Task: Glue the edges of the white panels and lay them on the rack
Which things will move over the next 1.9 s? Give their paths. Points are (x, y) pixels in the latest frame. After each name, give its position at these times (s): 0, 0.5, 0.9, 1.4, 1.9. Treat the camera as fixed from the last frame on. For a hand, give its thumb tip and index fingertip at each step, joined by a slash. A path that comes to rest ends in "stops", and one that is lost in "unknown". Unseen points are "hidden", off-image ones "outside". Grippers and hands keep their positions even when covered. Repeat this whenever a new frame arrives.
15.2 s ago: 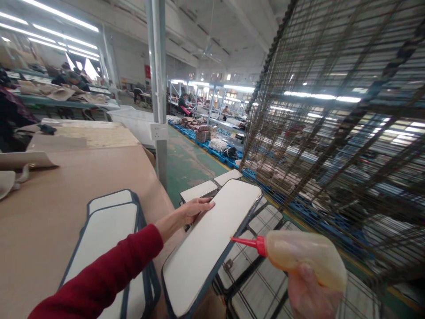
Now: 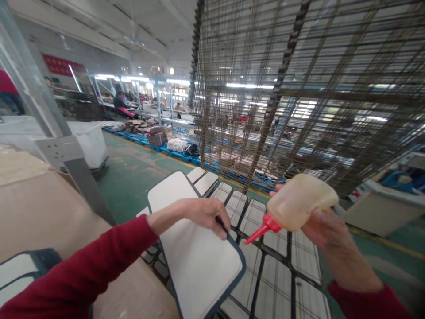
glue squeeze bottle with red nozzle: (297, 204) (274, 208) (275, 214) (284, 219) (287, 223)
white panel with dark edging: (194, 246) (185, 259) (185, 274) (188, 284) (186, 287)
left hand: (224, 242)/(225, 244) (220, 260)/(225, 263) (224, 272)/(229, 276) (233, 286)/(236, 279) (233, 284)/(231, 272)
right hand: (313, 208)/(292, 186) (291, 210)/(270, 185) (294, 217)/(267, 191) (301, 222)/(272, 194) (306, 225)/(277, 196)

